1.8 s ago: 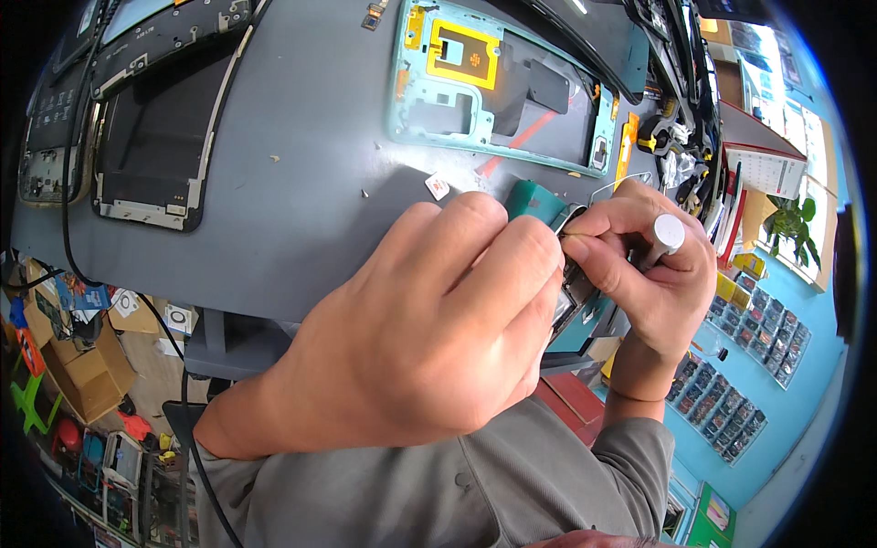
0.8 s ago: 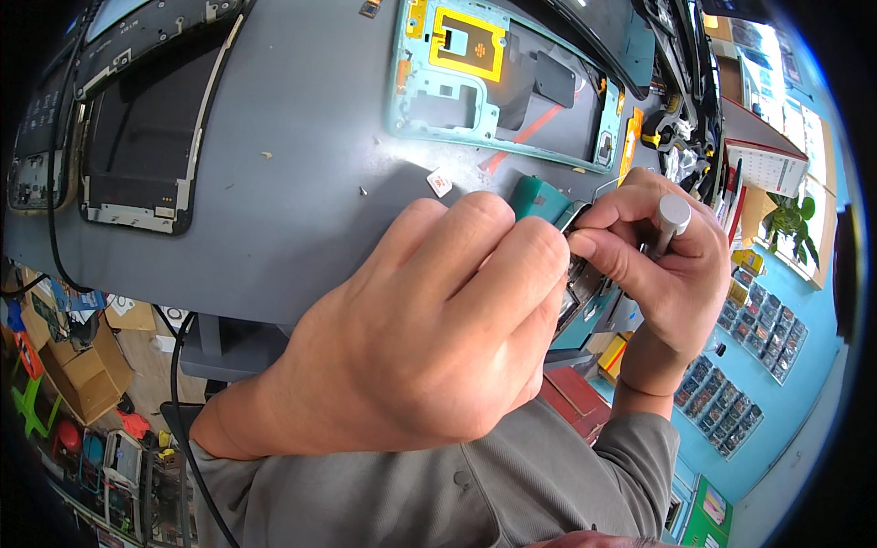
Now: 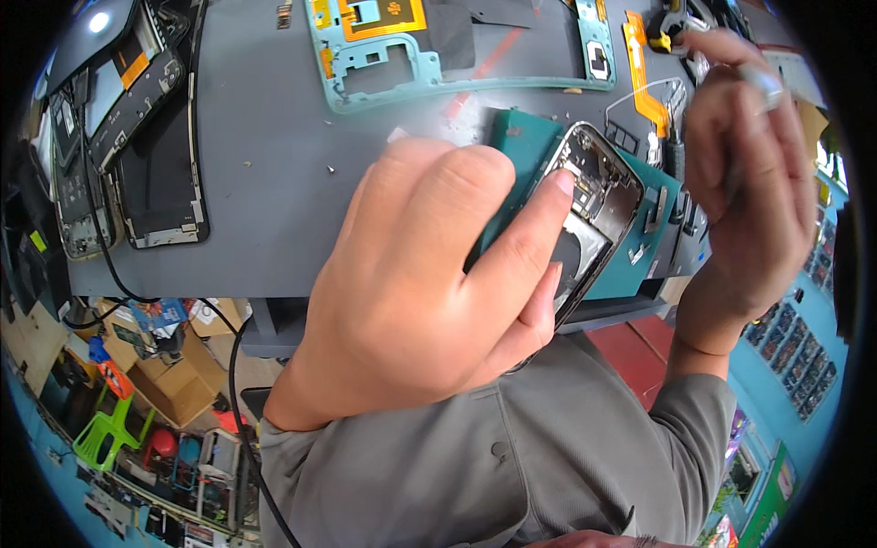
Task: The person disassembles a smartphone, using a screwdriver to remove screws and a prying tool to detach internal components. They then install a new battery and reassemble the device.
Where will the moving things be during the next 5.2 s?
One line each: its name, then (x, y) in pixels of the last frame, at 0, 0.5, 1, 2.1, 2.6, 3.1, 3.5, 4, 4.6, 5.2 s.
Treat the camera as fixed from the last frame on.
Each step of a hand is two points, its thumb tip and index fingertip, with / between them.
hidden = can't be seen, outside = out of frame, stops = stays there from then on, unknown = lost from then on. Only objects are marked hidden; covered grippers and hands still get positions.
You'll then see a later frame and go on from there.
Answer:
silver precision screwdriver: (755, 93) (722, 194) (697, 224) (721, 228) (724, 193) (729, 178) (721, 176) (730, 169) (728, 181) (748, 214)
opened smartphone housing: (575, 236) (558, 248) stops
left hand: (505, 274)/(568, 183) (498, 263)/(567, 184) (499, 259)/(570, 180) (499, 258)/(571, 180) (512, 257)/(560, 189) (511, 255)/(561, 183) (512, 257)/(567, 184) (508, 256)/(564, 181) (510, 254)/(564, 182) (527, 254)/(572, 188)
right hand: (749, 98)/(699, 53) (806, 220)/(801, 136) (705, 226)/(809, 212) (680, 198)/(801, 149) (646, 172)/(780, 82) (657, 160)/(767, 97) (653, 157)/(765, 96) (638, 154)/(767, 91) (623, 163)/(752, 75) (716, 191)/(810, 174)

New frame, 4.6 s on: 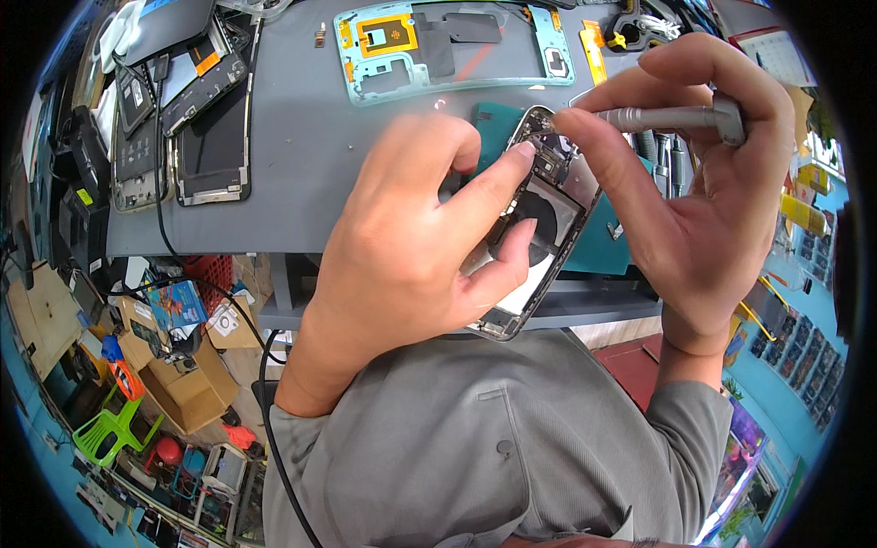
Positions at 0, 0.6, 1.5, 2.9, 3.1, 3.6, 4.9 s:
silver precision screwdriver: (654, 119) (695, 154) (688, 179) (662, 202) (658, 226) (651, 230) (660, 220)
opened smartphone housing: (536, 221) (538, 218) (516, 220) stops
left hand: (497, 228)/(530, 155) (511, 226)/(536, 158) (350, 147)/(334, 130) (472, 194)/(487, 142) (501, 209)/(534, 153) (517, 213)/(551, 152) (518, 188)/(587, 120)
right hand: (571, 131)/(639, 24) (662, 144)/(744, 100) (685, 173)/(739, 162) (645, 200)/(726, 173) (631, 226)/(727, 197) (613, 229)/(713, 191) (626, 212)/(727, 196)

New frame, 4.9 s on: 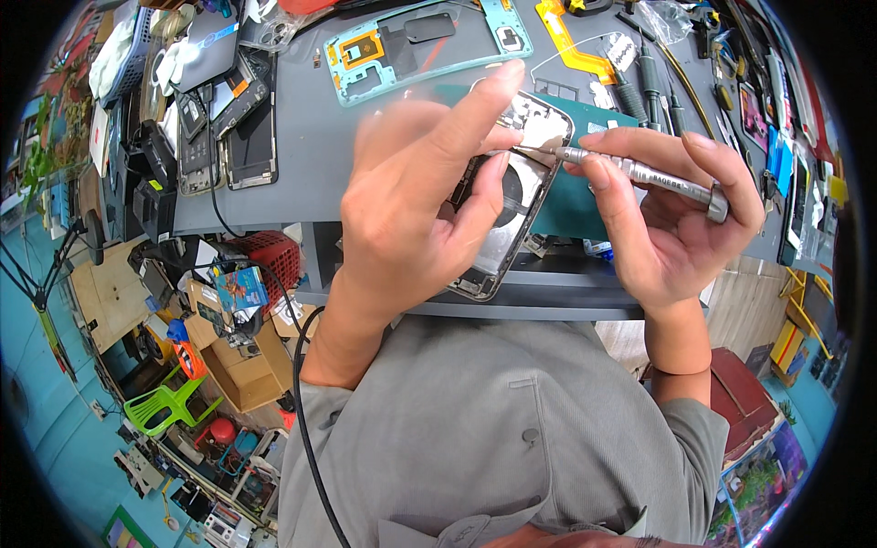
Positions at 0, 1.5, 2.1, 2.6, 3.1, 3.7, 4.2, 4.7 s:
silver precision screwdriver: (628, 169) (626, 166) (621, 164) (620, 163) (617, 164) (573, 110) stops
left hand: (482, 157)/(502, 77) (462, 183)/(536, 131) (458, 161)/(502, 108) (456, 160)/(498, 103) (443, 159)/(475, 95) (347, 180)/(308, 130) (315, 162)/(292, 123) (317, 157)/(298, 120)
right hand: (602, 170)/(691, 121) (589, 165)/(672, 109) (591, 162)/(675, 109) (589, 162)/(672, 109) (583, 163)/(665, 106) (538, 124)/(516, 33) (549, 130)/(543, 21) (530, 135)/(544, 36)

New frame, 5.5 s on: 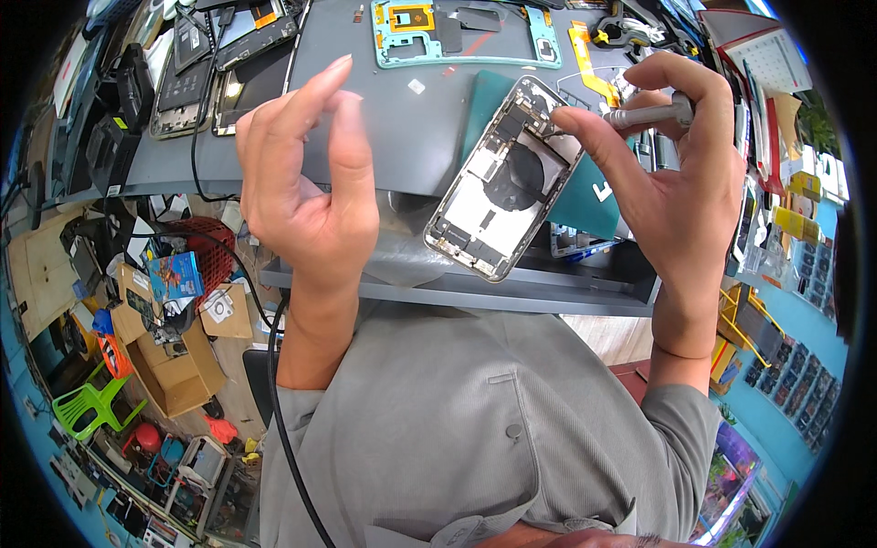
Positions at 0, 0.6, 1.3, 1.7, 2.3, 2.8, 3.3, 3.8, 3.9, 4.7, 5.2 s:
silver precision screwdriver: (636, 116) (638, 124) (633, 135) (636, 145) (660, 166) (631, 159) (589, 155) (588, 158) (591, 160) (595, 134) (589, 141)
left hand: (345, 106)/(340, 60) (340, 108)/(336, 65) (371, 97)/(363, 76) (372, 76)/(357, 65) (371, 67)/(360, 65) (452, 147)/(444, 121) (460, 159)/(451, 85) (462, 159)/(453, 84) (462, 158)/(457, 84) (467, 152)/(464, 71) (462, 157)/(487, 96)
right hand: (586, 120)/(632, 62) (586, 124)/(649, 70) (585, 129)/(652, 82) (595, 140)/(663, 108) (634, 163)/(689, 150) (611, 168)/(671, 137) (560, 172)/(630, 126) (556, 175)/(629, 128) (556, 174)/(630, 125) (545, 151)/(601, 72) (540, 153)/(590, 82)

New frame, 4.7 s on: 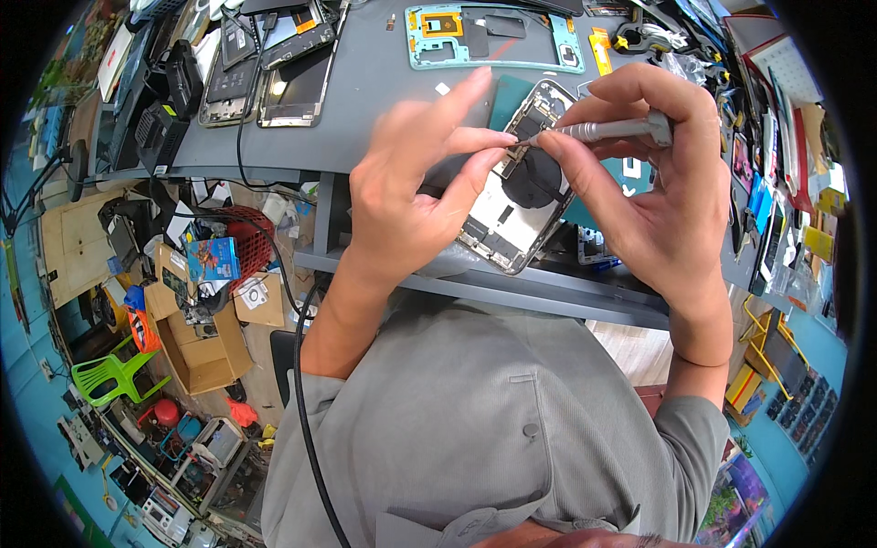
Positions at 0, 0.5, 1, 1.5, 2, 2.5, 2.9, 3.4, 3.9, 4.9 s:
silver precision screwdriver: (603, 130) (597, 137) (592, 137) (581, 108) (565, 114) (569, 100) (559, 106) (575, 102) (568, 110) (584, 138)
left hand: (490, 150)/(484, 73) (486, 155)/(505, 97) (484, 153)/(494, 86) (454, 153)/(469, 112) (473, 191)/(503, 162) (474, 191)/(502, 164) (473, 191)/(500, 164) (473, 190)/(502, 165) (472, 190)/(501, 166) (478, 199)/(500, 176)
right hand: (559, 148)/(603, 70) (554, 151)/(593, 80) (549, 150)/(588, 80) (529, 128)/(557, 64) (519, 137)/(544, 66) (517, 127)/(539, 56) (515, 127)/(532, 59) (518, 128)/(551, 56) (503, 139)/(553, 64) (529, 150)/(563, 98)

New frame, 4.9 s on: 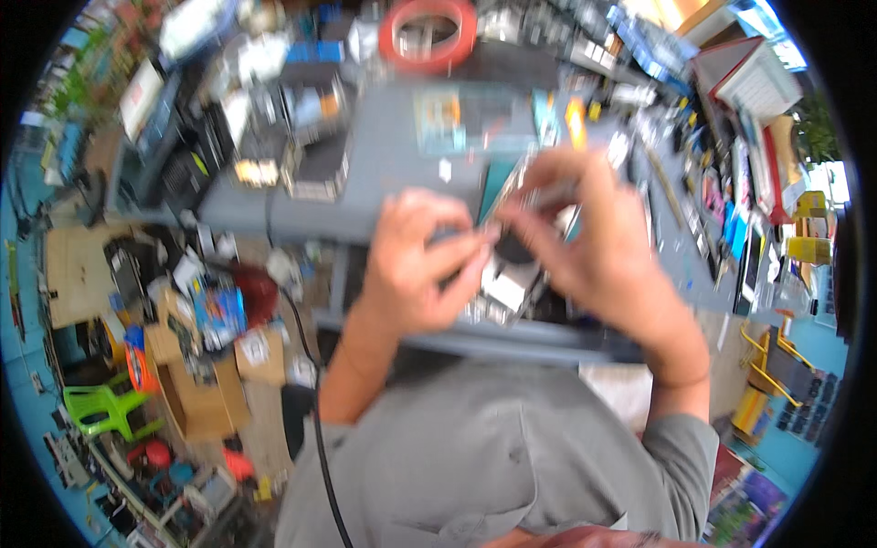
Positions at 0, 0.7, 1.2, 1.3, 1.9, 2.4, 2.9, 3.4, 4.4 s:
silver precision screwdriver: (551, 199) (612, 222) (666, 164) stops
opened smartphone housing: (518, 244) (520, 233) (519, 234) (519, 235) (495, 221) (533, 227) (572, 250) (561, 283) (507, 217)
left hand: (470, 258)/(488, 237) (469, 251)/(488, 221) (513, 296)/(484, 188) (507, 291)/(483, 187) (478, 284)/(455, 188) (500, 286)/(521, 211) (531, 298)/(562, 226) (545, 265)/(543, 226) (449, 184)/(472, 182)
right hand: (510, 213)/(533, 169) (578, 222)/(597, 205) (637, 213)/(634, 193) (634, 212)/(631, 190) (633, 204)/(630, 179) (644, 212)/(649, 182) (601, 235)/(592, 205) (589, 261)/(580, 230) (633, 237)/(619, 214)

